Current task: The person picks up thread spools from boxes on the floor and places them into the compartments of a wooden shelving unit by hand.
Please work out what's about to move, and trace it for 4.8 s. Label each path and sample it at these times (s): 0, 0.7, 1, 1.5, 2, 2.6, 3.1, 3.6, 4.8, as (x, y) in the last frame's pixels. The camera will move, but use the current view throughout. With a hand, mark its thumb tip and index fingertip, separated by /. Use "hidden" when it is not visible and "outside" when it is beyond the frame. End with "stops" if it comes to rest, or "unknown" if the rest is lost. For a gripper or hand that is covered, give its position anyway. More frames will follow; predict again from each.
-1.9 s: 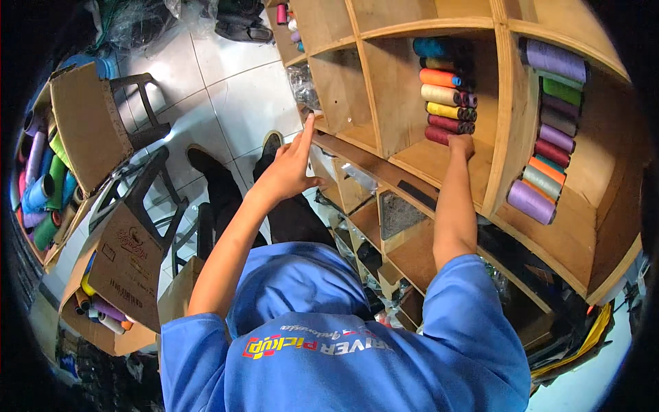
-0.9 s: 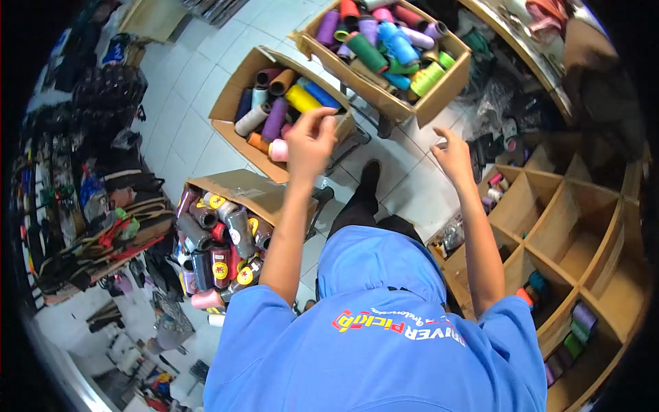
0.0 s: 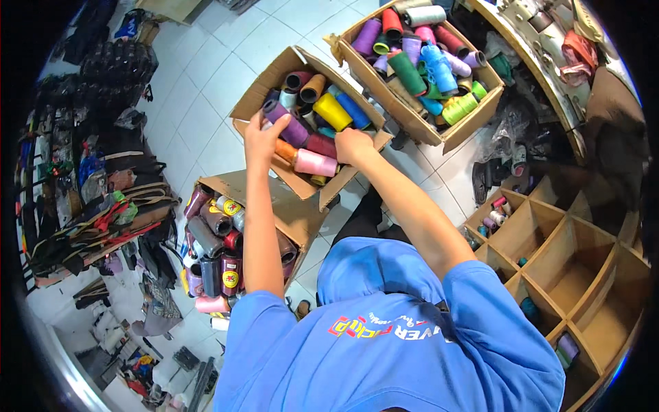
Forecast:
dark red thread spool: (322, 146) (481, 229) (499, 296) (526, 295) (530, 299) (536, 311) stops
purple thread spool: (286, 123) (386, 148) (499, 249) (475, 287) (494, 282) (525, 300) (531, 297) stops
pink thread spool: (315, 163) (315, 163) (315, 163) (315, 163) (315, 163) (315, 163) (315, 163) (315, 163) (359, 165)
left hand: (276, 118)/(263, 110) (384, 131)/(386, 117) (493, 233)/(493, 223) (465, 280)/(465, 269) (478, 274)/(480, 260) (491, 298)/(517, 272) (471, 280)/(490, 257) (464, 225)/(475, 207) (362, 191)/(349, 158)
right hand: (336, 149)/(337, 145) (461, 225)/(464, 202) (490, 295)/(494, 290) (526, 293)/(528, 298) (526, 297)/(533, 302) (510, 289)/(510, 294) (520, 280)/(517, 290) (458, 254)/(464, 251) (361, 178)/(359, 153)

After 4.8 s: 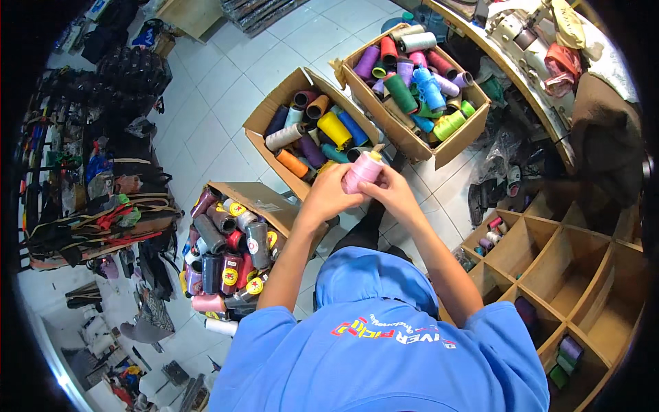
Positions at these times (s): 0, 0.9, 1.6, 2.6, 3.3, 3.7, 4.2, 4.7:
pink thread spool: (362, 172) (477, 242) (518, 341) (521, 351) (507, 325) (509, 315) (501, 315) (519, 298)
grey thread spool: (284, 136) (369, 128) (511, 320) (498, 331) (480, 313) (479, 304) (482, 300) (450, 287)
left hand: (364, 194)/(353, 167) (370, 132)/(361, 111) (504, 336)/(523, 317) (483, 338)/(520, 331) (476, 330)/(504, 307) (479, 317)/(502, 293) (474, 312)/(493, 290) (446, 298)/(456, 284)
right hand: (364, 182)/(363, 162) (480, 247)/(478, 235) (506, 343)/(522, 321) (510, 365)/(526, 318) (498, 327)/(511, 300) (499, 317)/(516, 302) (495, 312)/(497, 309) (515, 290)/(517, 302)

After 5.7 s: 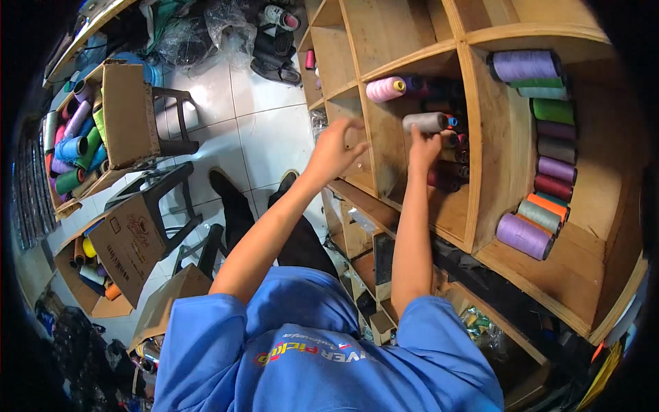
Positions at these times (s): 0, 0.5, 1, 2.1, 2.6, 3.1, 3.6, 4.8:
grey thread spool: (424, 124) (423, 109) hidden hidden hidden hidden hidden hidden
yellow thread spool: (90, 247) (90, 247) (90, 247) (116, 225) (105, 253) (118, 209) (226, 152) (409, 109)
orange thread spool: (79, 250) (79, 250) (79, 250) (79, 250) (79, 250) (90, 239) (73, 260) (301, 165)
left hand: (363, 144)/(354, 121) (288, 184)/(280, 163) (236, 194)/(228, 174) (104, 225)/(113, 231) (96, 263)/(102, 251) (92, 234)/(97, 245) (83, 248)/(80, 243) (298, 184)/(300, 155)
right hand: (407, 119)/(417, 120) (421, 114)/(424, 114) (408, 112)/(406, 110) (172, 178)/(171, 173) (103, 258)/(93, 238) (114, 215)/(114, 194) (228, 155)/(238, 140) (409, 106)/(430, 99)

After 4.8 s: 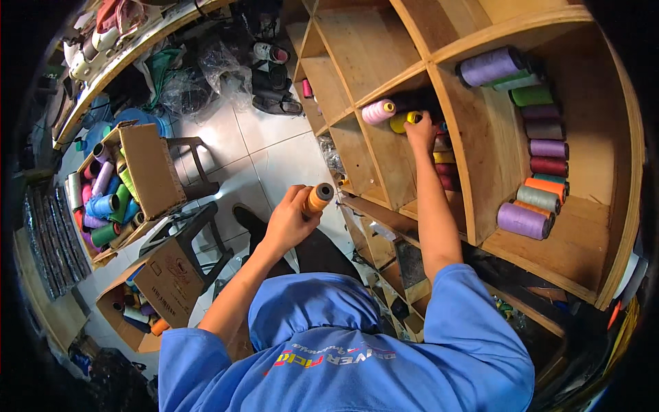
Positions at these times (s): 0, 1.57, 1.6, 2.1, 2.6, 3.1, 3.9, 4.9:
orange thread spool: (316, 200) (390, 125) (398, 127) (391, 126) stops
pale blue thread spool: (136, 314) (136, 314) (136, 314) (136, 314) (134, 306) (137, 312) (174, 256) (374, 183)
crimson thread spool: (108, 316) (108, 316) (108, 316) (108, 316) (108, 316) (108, 316) (119, 285) (265, 237)
left hand: (317, 211)/(314, 187) (273, 204)/(265, 179) (269, 207)/(262, 183) (132, 294)/(127, 290) (139, 302)/(136, 312) (141, 309)/(139, 303) (120, 277)/(127, 276) (272, 241)/(260, 213)
right hand: (404, 119)/(422, 108) (384, 127)/(388, 129) (381, 131)/(386, 131) (261, 199)/(261, 190) (187, 218)/(184, 211) (155, 314)/(139, 296) (187, 255)/(186, 237) (366, 180)/(378, 168)

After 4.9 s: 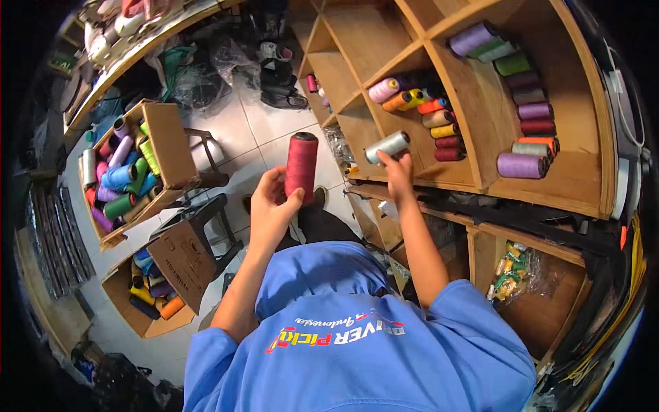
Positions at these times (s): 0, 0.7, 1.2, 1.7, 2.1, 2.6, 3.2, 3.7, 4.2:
pale blue thread spool: (387, 147) (427, 114) stops
crimson thread spool: (301, 168) (343, 167) (323, 155) (348, 156) (319, 190) (209, 171) (277, 232) (273, 166) (303, 184)
left hand: (300, 187)/(288, 164) (339, 193)/(328, 174) (322, 181)/(309, 163) (335, 181)/(324, 150) (299, 198)/(317, 168) (208, 185)/(228, 152) (241, 224)/(277, 187) (281, 174)/(252, 142) (298, 193)/(271, 155)
right hand: (378, 148)/(388, 139) (418, 111)/(434, 115) (414, 114)/(422, 119) (345, 145)/(321, 116) (319, 168)/(303, 154) (314, 151)/(307, 148) (310, 150)/(307, 152) (307, 150)/(305, 158) (328, 168)/(323, 171)

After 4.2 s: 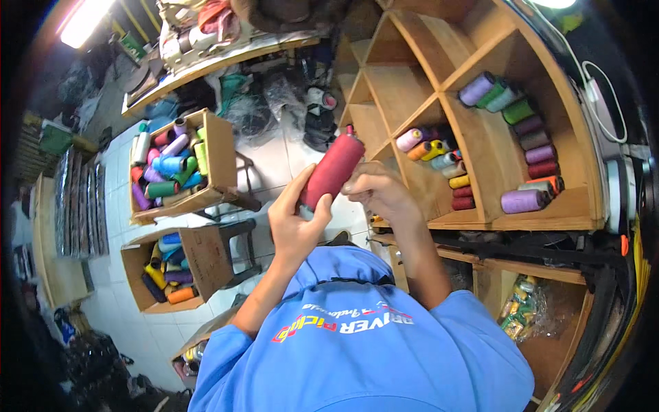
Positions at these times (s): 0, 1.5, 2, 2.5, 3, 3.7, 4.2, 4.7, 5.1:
crimson thread spool: (332, 173) (529, 131) hidden hidden hidden hidden hidden (529, 131) (529, 131)
violet thread spool: (178, 276) (178, 276) (178, 276) (178, 276) (190, 277) (204, 228) (252, 194) (339, 149) (479, 168)
cream thread spool: hidden hidden hidden hidden hidden (169, 271) (182, 269) (212, 155) (449, 136)
left hand: (326, 195)/(311, 163) (442, 179)/(444, 182) (384, 176)/(385, 172) (176, 242)/(172, 237) (176, 268)/(176, 277) (176, 237)/(180, 241) (191, 251)/(193, 255) (206, 177)/(217, 152) (437, 154)/(442, 133)
right hand: (351, 180)/(348, 183) (517, 126)/(528, 135) (508, 125)/(516, 127) (258, 178)/(254, 169) (214, 222)/(207, 215) (207, 237)/(199, 222) (249, 201)/(251, 182) (341, 160)/(339, 139) (476, 167)/(480, 165)

